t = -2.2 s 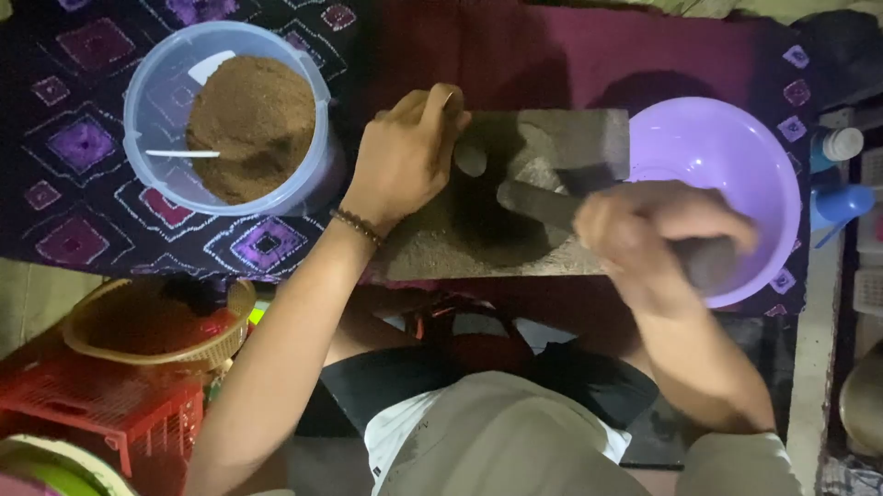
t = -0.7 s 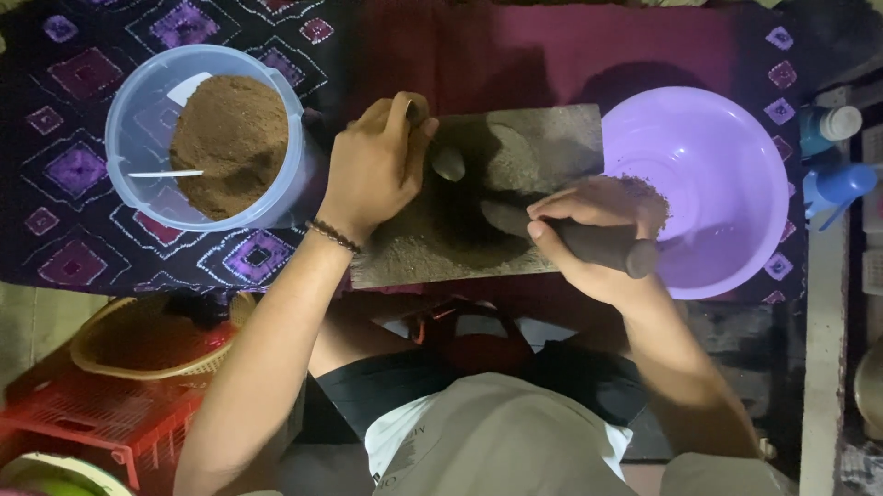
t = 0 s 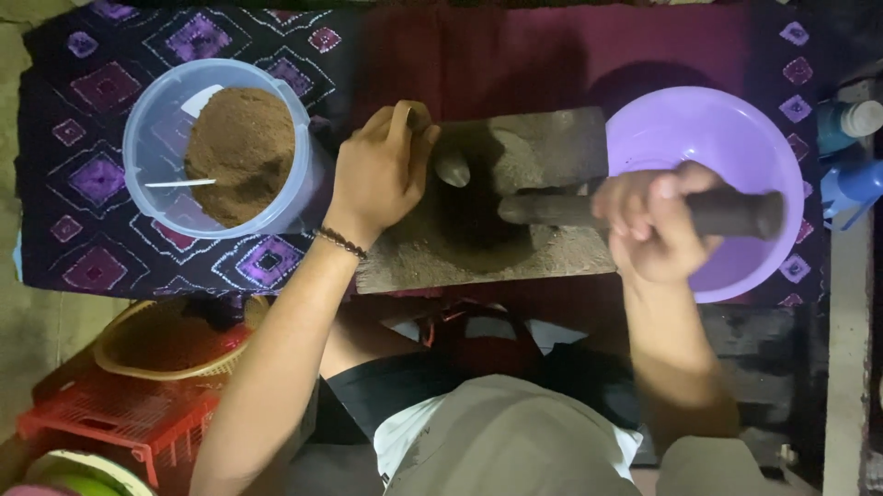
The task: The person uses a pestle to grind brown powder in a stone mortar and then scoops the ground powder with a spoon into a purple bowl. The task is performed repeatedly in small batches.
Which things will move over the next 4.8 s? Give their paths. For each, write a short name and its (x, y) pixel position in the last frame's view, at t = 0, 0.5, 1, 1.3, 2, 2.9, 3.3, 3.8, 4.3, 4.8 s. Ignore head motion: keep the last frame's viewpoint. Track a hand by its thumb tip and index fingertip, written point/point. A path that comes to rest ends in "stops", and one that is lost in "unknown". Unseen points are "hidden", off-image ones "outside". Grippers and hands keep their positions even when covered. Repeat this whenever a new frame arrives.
long dark pestle: (628, 211) (680, 229) (671, 240) stops
metal spoon: (443, 154) (443, 165) (450, 180) (466, 183) hidden (459, 196) (453, 161) (476, 181) (474, 191) (472, 201)
left hand: (434, 129)/(422, 126) (434, 134)/(423, 137) (458, 171)/(460, 160) (471, 179)/(474, 167) (464, 188)/(441, 211) (456, 173)/(450, 200) (442, 145)/(440, 163) (479, 173)/(479, 173) (497, 191)/(479, 206) (475, 188)/(465, 204)
right hand: (666, 185)/(678, 194) (781, 219)/(782, 226) (770, 245)/(769, 251) (774, 254)/(765, 261) (777, 250)/(749, 270) (782, 245)/(752, 264) (777, 246)/(760, 260) (785, 245)/(747, 267) (779, 245)/(749, 266) (776, 247)/(762, 261)

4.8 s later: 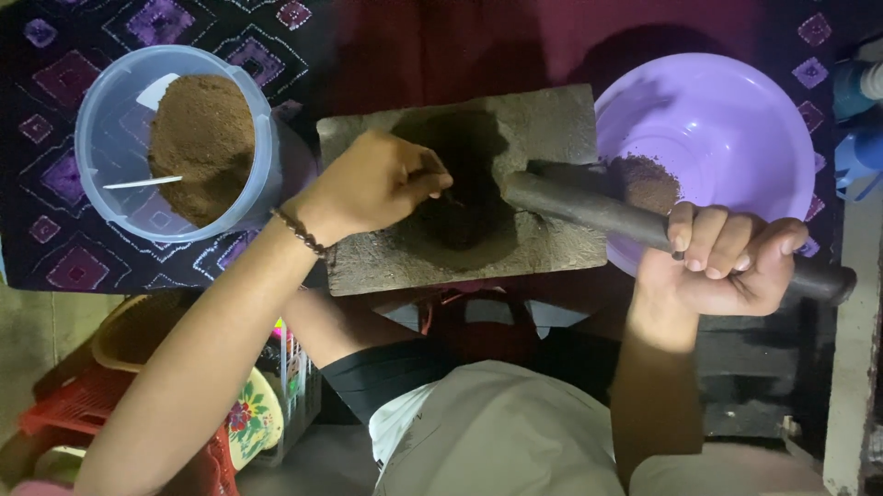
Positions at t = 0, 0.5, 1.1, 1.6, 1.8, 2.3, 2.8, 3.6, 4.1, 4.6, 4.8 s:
long dark pestle: (666, 233) (663, 232) (665, 232) (665, 231) (668, 231) (670, 231) (669, 227) (698, 221) stops
metal spoon: (447, 194) (435, 197) (421, 168) (449, 182) (444, 160) (446, 198) (425, 168) (468, 184) (471, 215) (448, 182) (478, 184)
left hand: (449, 181)/(441, 197) (423, 186)/(426, 181) (432, 175)/(402, 198) (433, 176)/(441, 172) (429, 178)/(440, 161) (442, 181)/(440, 199) (442, 173)/(427, 197) (462, 203)/(480, 177) (435, 237)/(469, 218) (450, 181)/(454, 172) (458, 185)/(466, 195)
right hand: (778, 239)/(761, 256) (776, 237)/(755, 255) (778, 242)/(775, 247) (776, 234)/(769, 247) (777, 235)/(770, 248) (784, 234)/(757, 257) (786, 229)/(776, 242) (843, 243)/(825, 255) (838, 241)/(821, 252) (841, 239)/(783, 268) (840, 239)/(798, 260)

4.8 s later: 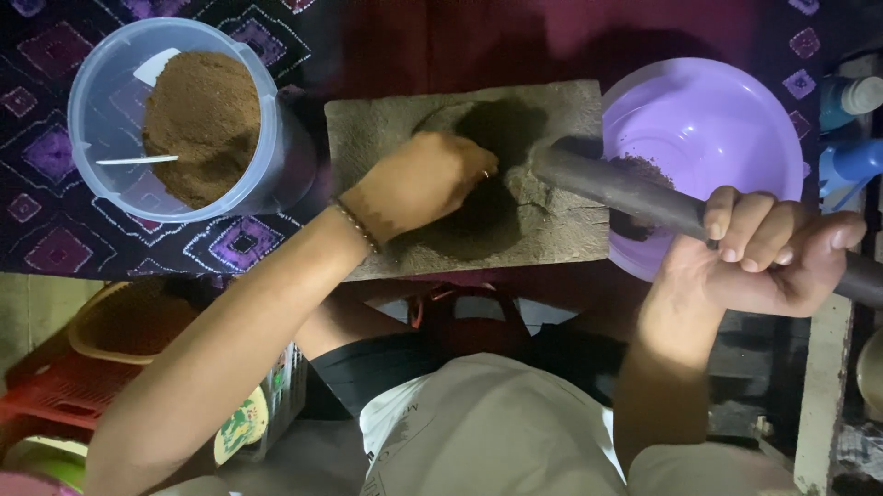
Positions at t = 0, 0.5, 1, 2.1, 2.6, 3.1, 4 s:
long dark pestle: (704, 219) (703, 222) (702, 226) (683, 246) (667, 251) (667, 257) (602, 220)
metal spoon: (487, 174) (445, 221) hidden hidden (427, 177) (449, 154) (422, 152)
left hand: (467, 174)/(475, 184) (427, 215)/(472, 209) (426, 178)/(438, 160) (439, 181)/(429, 190) (443, 172)/(446, 165) (438, 155)/(441, 148) (426, 146)/(425, 140)
right hand: (838, 236)/(799, 255) (829, 235)/(783, 263) (816, 236)/(796, 258) (769, 251)/(759, 276) (753, 274)/(722, 301) (745, 286)/(713, 312) (585, 191)/(592, 245)

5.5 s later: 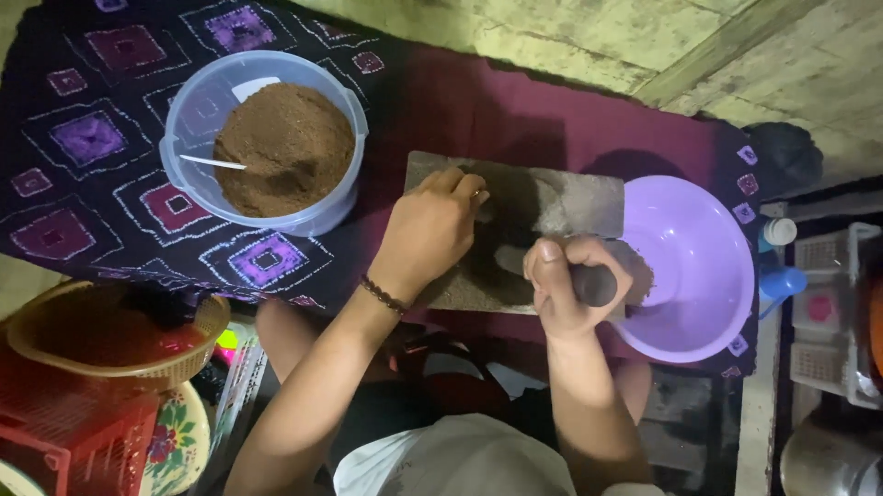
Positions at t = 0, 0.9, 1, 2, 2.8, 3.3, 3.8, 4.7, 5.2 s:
long dark pestle: (552, 271) (584, 288) (558, 268) (536, 280) (650, 301) (562, 267) (671, 310) (579, 280) (557, 260)
right hand: (548, 247)/(563, 272) (633, 313)/(663, 326) (541, 247)/(559, 260) (531, 275)/(543, 309) (717, 309)/(726, 322) (547, 250)/(569, 278) (752, 341)/(723, 361) (603, 271)/(615, 289) (531, 242)/(552, 268)

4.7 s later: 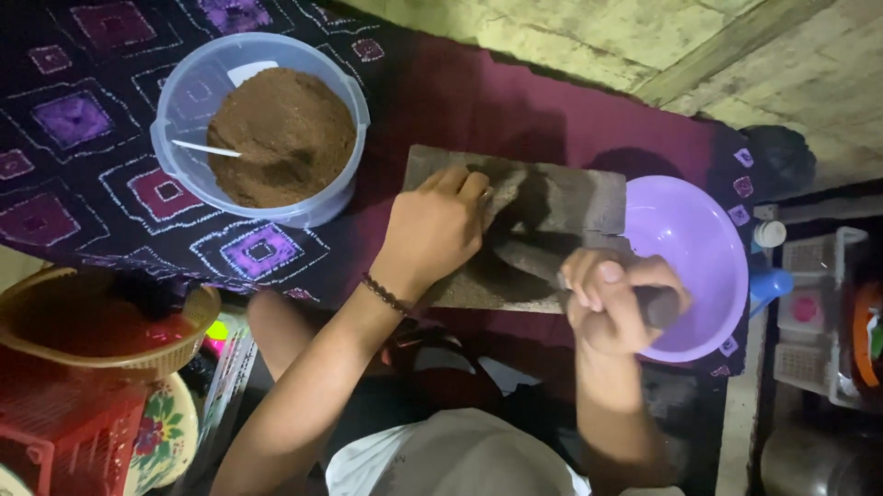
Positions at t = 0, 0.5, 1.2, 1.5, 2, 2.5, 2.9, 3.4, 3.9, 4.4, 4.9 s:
long dark pestle: (582, 280) (560, 259) (614, 284) (645, 276) (673, 284) (667, 283) (667, 282) (667, 282) (667, 283) (675, 284) (696, 287)
metal spoon: (488, 197) (487, 199) (484, 201) (484, 199) (500, 210) (514, 220) (510, 228) (517, 250) (510, 233) hidden hidden
left hand: (470, 207)/(481, 187) (473, 209)/(480, 190) (473, 210)/(479, 188) (478, 198)/(480, 195) (495, 199)/(504, 182) (491, 223)/(504, 223) (497, 230)/(520, 230) (498, 250)/(526, 243) (484, 225)/(511, 224) (479, 237)/(471, 249) (494, 227)/(487, 231)
right hand: (607, 272)/(618, 290) (535, 241)/(555, 268) (660, 289)/(687, 262) (713, 280)/(733, 307) (770, 301)/(789, 316) (775, 306)/(778, 321) (776, 301)/(779, 322) (774, 303)/(783, 319) (769, 303)/(778, 315) (769, 299)/(797, 307) (773, 307)/(785, 323)

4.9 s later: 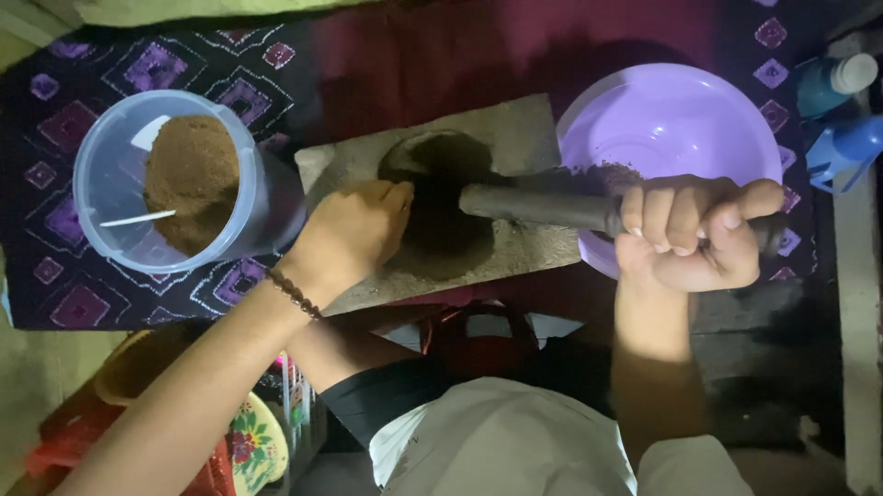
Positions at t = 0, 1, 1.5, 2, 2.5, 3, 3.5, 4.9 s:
long dark pestle: (614, 215) (618, 211) (623, 203) (622, 198) (620, 201) (621, 204) (624, 203) (501, 217)
metal spoon: hidden hidden (421, 210) (402, 192) (405, 195) (407, 199) (418, 195) (395, 139)
left hand: (403, 206)/(398, 212) (404, 200)/(417, 196) (407, 205)/(418, 201) (408, 198)/(418, 193) (412, 202)/(423, 197) (418, 201)/(426, 196) (420, 198)/(426, 189) (398, 148)/(389, 147)
right hand: (717, 214)/(729, 233) (717, 219)/(727, 234) (726, 220)/(754, 206) (727, 216)/(756, 198) (727, 219)/(759, 200) (723, 215)/(733, 229) (721, 209)/(728, 223) (540, 217)/(555, 245)

